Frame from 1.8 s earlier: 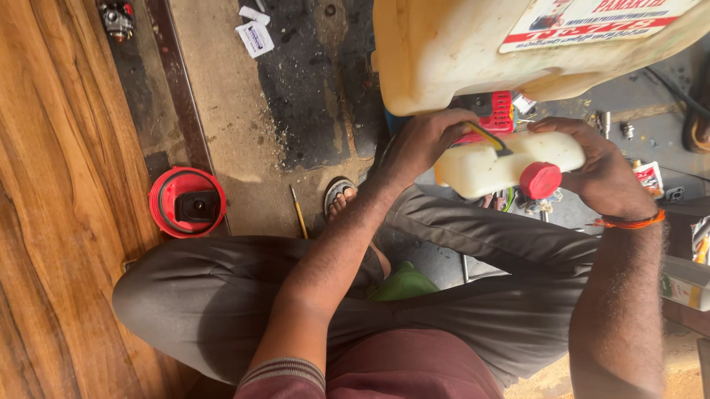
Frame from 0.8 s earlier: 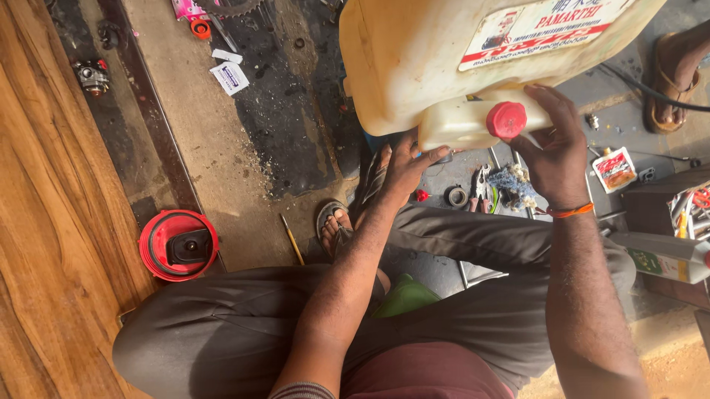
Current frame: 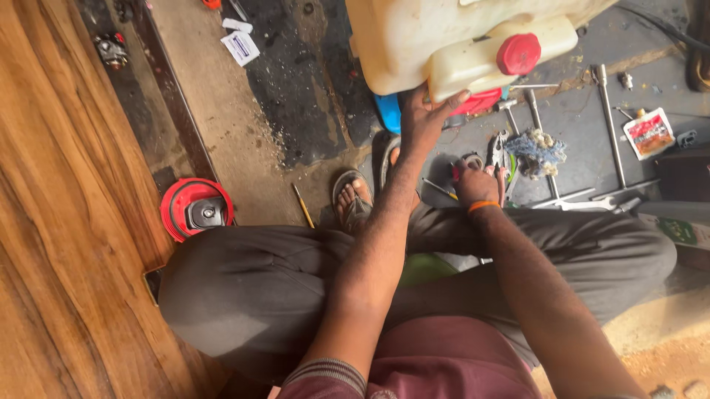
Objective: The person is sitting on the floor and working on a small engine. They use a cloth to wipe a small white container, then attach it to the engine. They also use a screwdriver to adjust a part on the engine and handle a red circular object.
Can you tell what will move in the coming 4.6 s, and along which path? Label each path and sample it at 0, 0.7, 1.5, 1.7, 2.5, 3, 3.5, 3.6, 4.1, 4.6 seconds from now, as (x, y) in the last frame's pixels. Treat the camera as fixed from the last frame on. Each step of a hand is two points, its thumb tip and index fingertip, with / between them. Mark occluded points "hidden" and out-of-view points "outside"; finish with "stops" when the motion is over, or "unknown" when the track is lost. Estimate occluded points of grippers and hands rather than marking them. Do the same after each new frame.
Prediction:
small white fuel tank with red cap: (499, 58) (501, 59) (502, 58) (503, 58) (502, 61) (498, 72) (500, 81) (500, 77) (501, 54) (499, 59)
small red knob: (456, 172) (501, 79) (492, 79) (496, 78) hidden hidden hidden hidden hidden hidden
left hand: (464, 94)/(450, 75) (467, 96)/(453, 79) (467, 102)/(450, 82) (468, 103)/(452, 85) (465, 102)/(449, 82) (459, 109)/(447, 85) (458, 117)/(444, 116) (459, 113)/(443, 111) (467, 88)/(442, 67) (466, 92)/(440, 67)
right hand: (452, 175)/(456, 162) (487, 91)/(507, 80) (485, 83)/(496, 83) (488, 83)/(499, 81) (489, 87)/(553, 45) (509, 72)/(538, 41) (515, 78)/(541, 47) (511, 79)/(545, 49) (481, 76)/(492, 74) (498, 79)/(494, 88)

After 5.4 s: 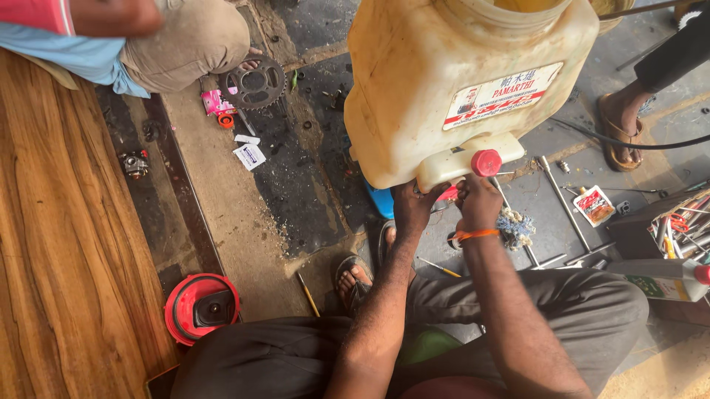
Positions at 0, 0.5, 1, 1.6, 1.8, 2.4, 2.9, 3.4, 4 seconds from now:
left hand: (449, 185)/(424, 167) (449, 188)/(426, 171) (447, 188)/(426, 170) (426, 195)/(400, 179) (420, 185)/(404, 175) (404, 160)/(390, 154) (401, 168)/(388, 158) (403, 163)/(398, 155) (347, 190)/(353, 184)

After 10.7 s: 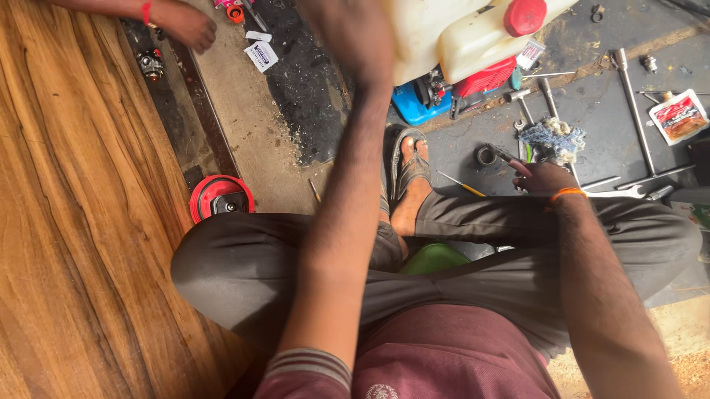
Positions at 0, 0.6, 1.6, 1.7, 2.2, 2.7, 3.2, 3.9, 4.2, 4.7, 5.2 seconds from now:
black air filter cover: (229, 205) (229, 205) (233, 205) (233, 207) (386, 122) (482, 131) (462, 144) (467, 139) (491, 131) (484, 146) (476, 142)
blue and white rag: (552, 141) (552, 141) (552, 141) (552, 141) (552, 141) (552, 141) (552, 141) (563, 111) (488, 131) (494, 131) (492, 138)
pink-handled pliers: (511, 162) (514, 160) (529, 158) stops
right hand: (508, 175)/(513, 164) (502, 179)/(510, 172) (470, 208)/(473, 203) (468, 209)/(473, 206) (440, 140)/(431, 131) (475, 137)/(466, 136) (453, 156)/(446, 156) (592, 88)/(599, 84) (497, 131)/(509, 109) (497, 140)/(500, 135) (513, 126)/(513, 113)

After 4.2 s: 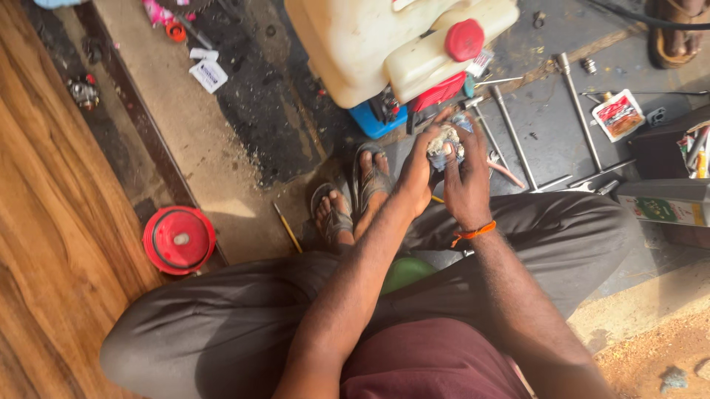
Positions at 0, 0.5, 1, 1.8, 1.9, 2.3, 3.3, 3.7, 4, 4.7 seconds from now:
black air filter cover: (447, 150) (441, 166) (433, 162) (432, 157) (430, 155) (428, 155) (427, 148) (403, 165) (417, 160) (422, 149)
blue and white rag: (446, 144) (452, 144) (450, 151) (456, 164) (450, 163) (447, 165) (435, 163) (440, 184) (456, 165) (417, 182)
left hand: (433, 128)/(451, 121) (428, 137)/(441, 118) (420, 135)/(440, 120) (418, 142)/(440, 121) (417, 143)/(440, 122) (417, 143)/(439, 120) (417, 148)/(423, 136) (411, 151)/(427, 144) (397, 135)/(425, 127) (403, 138)/(436, 128)
right hand: (453, 149)/(462, 126) (453, 158)/(456, 153) (467, 144)/(467, 131) (452, 161)/(444, 139) (449, 159)/(443, 140) (445, 164)/(442, 141) (427, 164)/(430, 127) (414, 168)/(413, 139) (466, 173)/(456, 141) (433, 186)/(435, 155)

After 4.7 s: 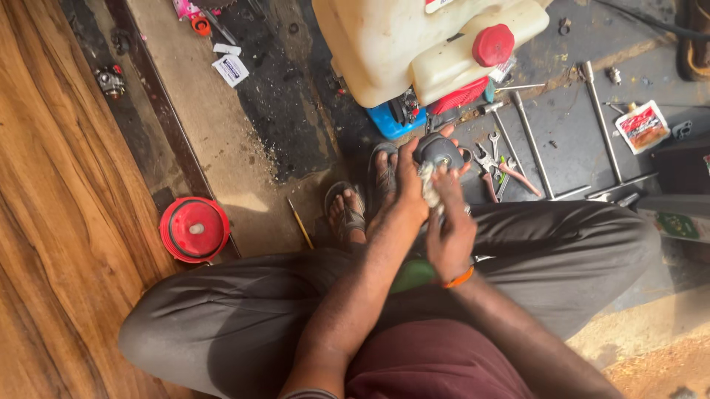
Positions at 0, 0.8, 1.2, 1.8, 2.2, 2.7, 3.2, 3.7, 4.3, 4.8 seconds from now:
black air filter cover: (439, 154) (456, 172) (450, 161) (447, 150) (435, 151) (434, 155) (433, 155) (426, 150) (423, 150) (378, 159)
blue and white rag: (433, 186) (470, 155) (506, 186) (461, 198) (485, 197) (435, 201) (434, 187) (425, 224) (447, 204) (474, 179)
left hand: (421, 142)/(455, 133) (442, 149)/(460, 146) (441, 141)/(464, 138) (431, 130)/(447, 128) (412, 123)/(450, 130) (418, 136)/(433, 134) (409, 132)/(443, 135) (406, 132)/(436, 135) (403, 126)/(429, 133) (372, 137)/(380, 137)
right hand: (449, 192)/(453, 161) (472, 176)/(472, 155) (519, 157)/(504, 158) (462, 173)/(463, 161) (494, 163)/(486, 158) (439, 201)/(431, 179) (436, 200)/(428, 176) (420, 209)/(416, 186) (457, 184)/(447, 171) (459, 164)/(470, 154)

